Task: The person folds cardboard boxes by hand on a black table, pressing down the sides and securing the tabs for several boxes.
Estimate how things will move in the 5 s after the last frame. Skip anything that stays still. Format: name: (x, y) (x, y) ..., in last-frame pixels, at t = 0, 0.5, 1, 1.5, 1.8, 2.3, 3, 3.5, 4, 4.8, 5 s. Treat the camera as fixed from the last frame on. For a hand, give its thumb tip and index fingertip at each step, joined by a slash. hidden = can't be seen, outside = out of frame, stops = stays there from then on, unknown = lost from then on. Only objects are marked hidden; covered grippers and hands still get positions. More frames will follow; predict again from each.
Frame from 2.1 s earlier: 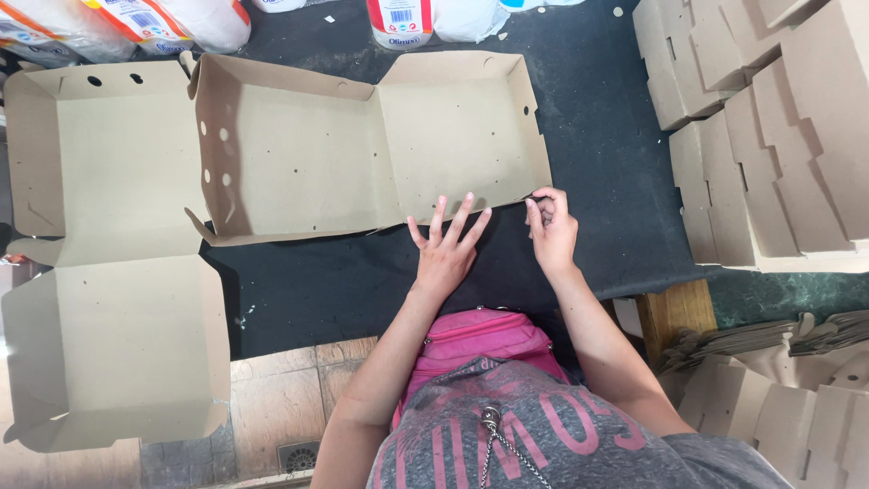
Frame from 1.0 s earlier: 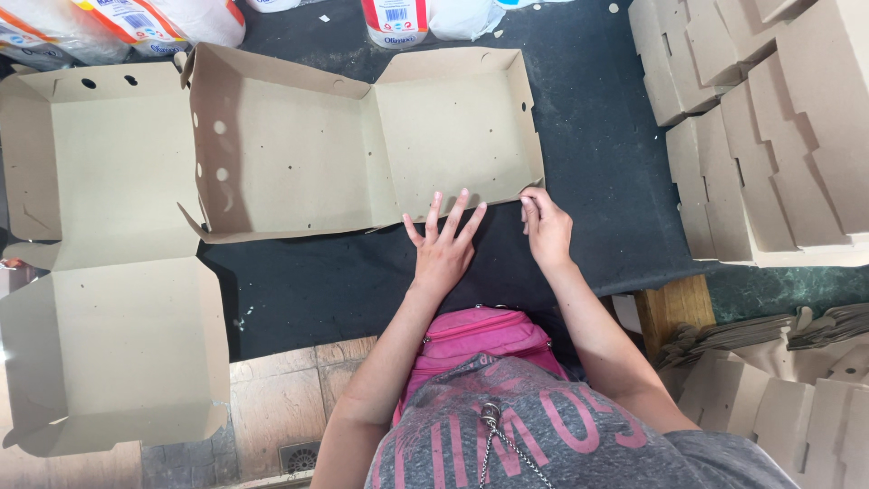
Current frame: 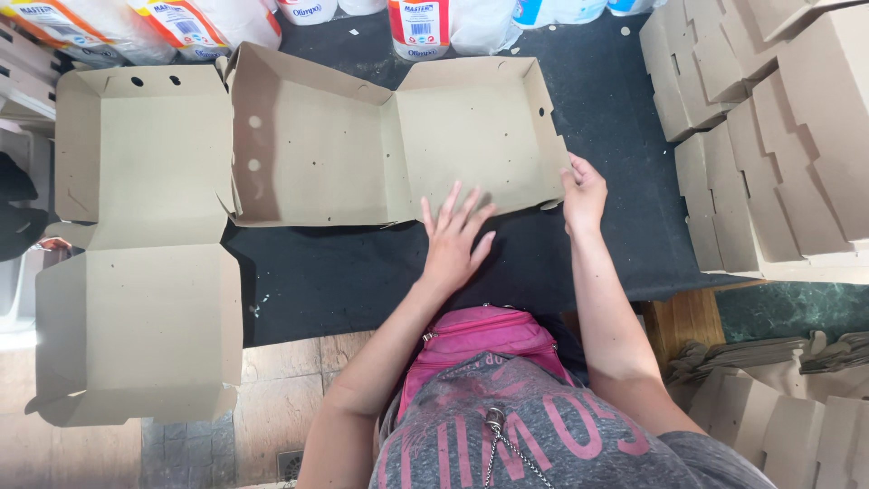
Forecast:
brown cardboard clamshell box: (394, 143) (409, 144) (455, 123) (463, 116) (440, 134) (435, 137) (440, 135) (459, 139) stops
left hand: (485, 226)/(493, 198) (474, 65)/(468, 57) outside (334, 194)/(351, 170) (366, 218)/(365, 199) (441, 193)/(444, 196) (439, 203)/(435, 202) (330, 220)/(327, 221) (330, 222)/(334, 221) (327, 225)/(331, 226) (298, 234)/(305, 232)
right hand: (561, 168)/(565, 148) (585, 168)/(590, 143) (519, 232)/(507, 243) (494, 263)/(489, 248) (507, 222)/(503, 214) (502, 207)/(501, 207) (522, 199)/(522, 197) (499, 214)/(493, 191) (417, 248)/(398, 217) (413, 244)/(403, 214) (421, 260)/(409, 234)

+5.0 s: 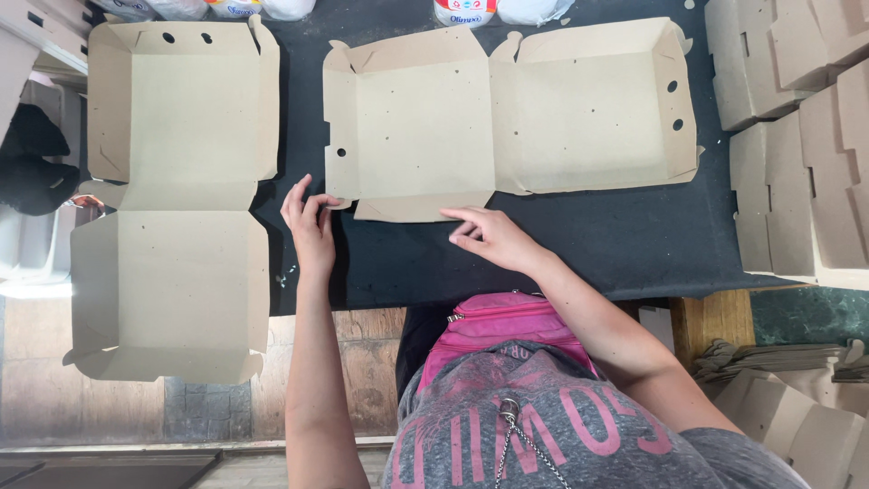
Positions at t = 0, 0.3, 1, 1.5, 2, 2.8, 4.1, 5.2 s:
brown cardboard clamshell box: (505, 117) (505, 117) (447, 165) (206, 238) (157, 246) (157, 235) (180, 220) (180, 220)
brown cardboard clamshell box: (857, 136) (857, 136) hidden hidden hidden hidden outside outside
left hand: (328, 206)/(336, 204) (319, 179)/(334, 173) (260, 248)/(256, 231) (130, 426)/(109, 416) (185, 405)/(169, 403) (216, 383)/(172, 391) (455, 204)/(455, 188) (439, 198)/(435, 176)
right hand: (455, 240)/(443, 212) (485, 239)/(474, 210) (593, 219)/(583, 191) (354, 201)/(330, 174) (275, 176)/(267, 154) (281, 271)/(262, 227) outside outside

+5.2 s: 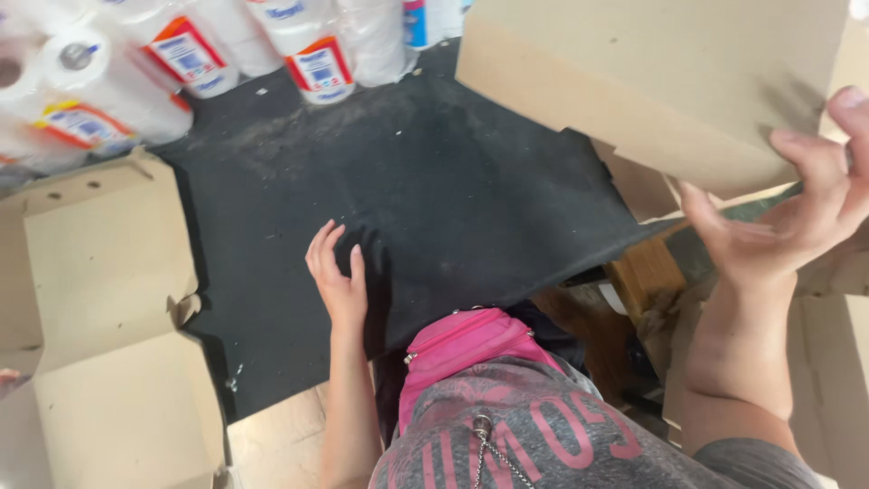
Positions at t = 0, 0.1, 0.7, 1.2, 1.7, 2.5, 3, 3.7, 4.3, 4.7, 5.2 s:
brown cardboard clamshell box: (665, 82) (555, 88) (374, 177) (373, 185) (362, 170) (365, 180) (364, 174) (360, 176) (363, 173) (368, 183) (379, 211)
left hand: (352, 249)/(343, 231) (341, 250)/(327, 231) (367, 238)/(363, 217) (371, 221)/(371, 197) (383, 233)/(381, 223) (343, 251)/(301, 216) (339, 251)/(299, 219) (308, 249)/(298, 224) (302, 228)/(302, 231) (316, 260)/(302, 243) (343, 340)/(349, 332)
right hand: (685, 158)/(772, 136) (596, 170)/(661, 132) (450, 173)/(446, 117) (447, 174)/(451, 127) (448, 171)/(438, 134) (450, 166)/(460, 186) (477, 137)/(469, 161) (510, 135)/(489, 164) (508, 138)/(490, 169) (484, 130)/(475, 150) (432, 138)/(433, 148)

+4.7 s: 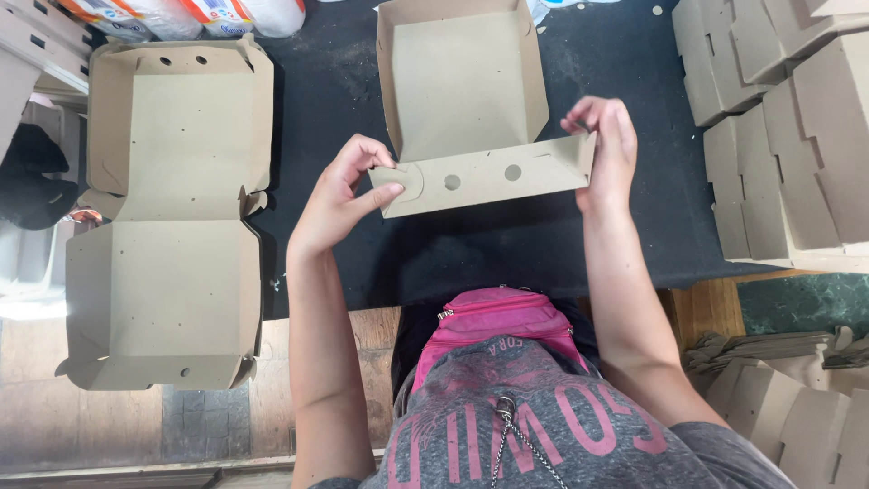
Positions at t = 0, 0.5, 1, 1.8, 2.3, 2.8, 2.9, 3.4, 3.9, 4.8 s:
brown cardboard clamshell box: (471, 125) (465, 159) (514, 140) (492, 118) (490, 116) (489, 118) (490, 117) (447, 143) (408, 138) (407, 138)
left hand: (400, 188)/(391, 167) (401, 275)/(408, 269) (365, 211)/(365, 206) (438, 198)/(438, 202) (440, 187)/(442, 189) (434, 187)/(437, 189) (428, 186)/(432, 187) (374, 210)/(378, 210) (440, 232)/(446, 229) (493, 232)/(507, 198)
right hand: (611, 102)/(591, 123) (539, 100)/(534, 111) (621, 145)/(617, 137) (554, 191)/(523, 190) (485, 199)/(476, 187) (473, 197)/(466, 194) (477, 196)/(470, 192) (509, 230)/(506, 207) (492, 210)/(488, 205) (544, 194)/(549, 196)

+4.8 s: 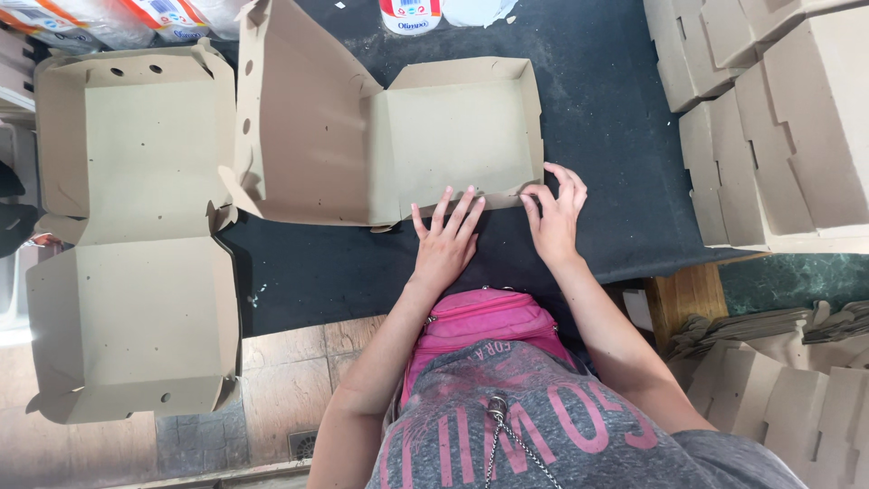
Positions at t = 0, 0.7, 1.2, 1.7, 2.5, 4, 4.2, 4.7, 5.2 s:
brown cardboard clamshell box: (380, 143) (377, 146) (374, 149) (416, 132) (347, 130) (415, 122) (437, 121) (458, 128) (455, 127)
left hand: (474, 233)/(486, 199) (510, 215)/(515, 182) (494, 79)/(480, 85) outside (201, 156)/(202, 148) (439, 190)/(435, 190) (437, 197)/(434, 197) (316, 221)/(317, 214) (306, 207)/(303, 206)
right hand: (523, 192)/(528, 194) (570, 182)/(560, 194) (592, 187)/(589, 173) (594, 185)/(587, 176) (413, 301)/(401, 266) (545, 188)/(541, 184) (577, 187)/(575, 182) (499, 206)/(492, 182) (393, 230)/(381, 208)

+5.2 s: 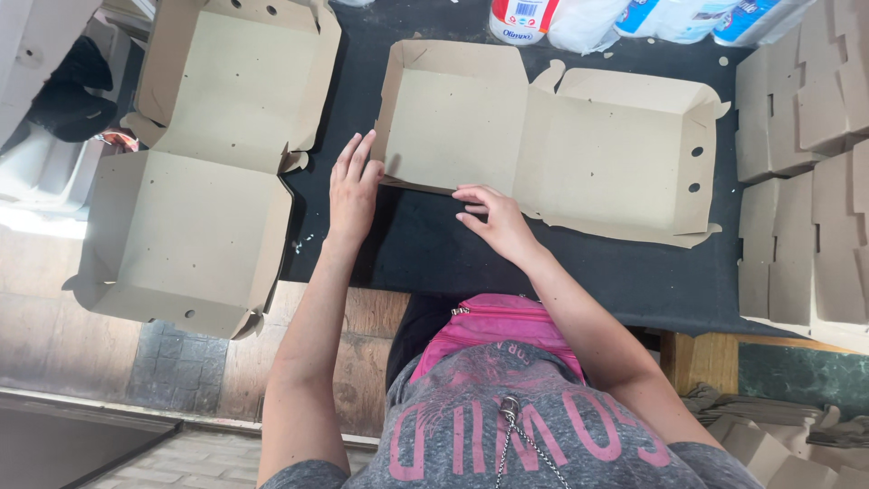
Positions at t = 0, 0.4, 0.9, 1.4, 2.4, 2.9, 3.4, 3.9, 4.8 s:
brown cardboard clamshell box: (532, 140) (533, 138) (531, 145) (536, 148) (231, 190) (227, 168) stops
left hand: (382, 173)/(381, 171) (395, 177)/(392, 175) (343, 187)/(351, 186) (382, 142)/(386, 131) (171, 383)/(143, 376) (221, 331)/(189, 333) (243, 309)/(196, 310) (507, 193)/(511, 169) (571, 186)/(576, 172)
right hand: (458, 217)/(453, 193) (457, 216)/(452, 197) (462, 238)/(460, 227) (579, 244)/(574, 229) (329, 144)/(320, 132) (308, 220)/(301, 184) (430, 228)/(415, 211) (694, 294)/(707, 276) outside

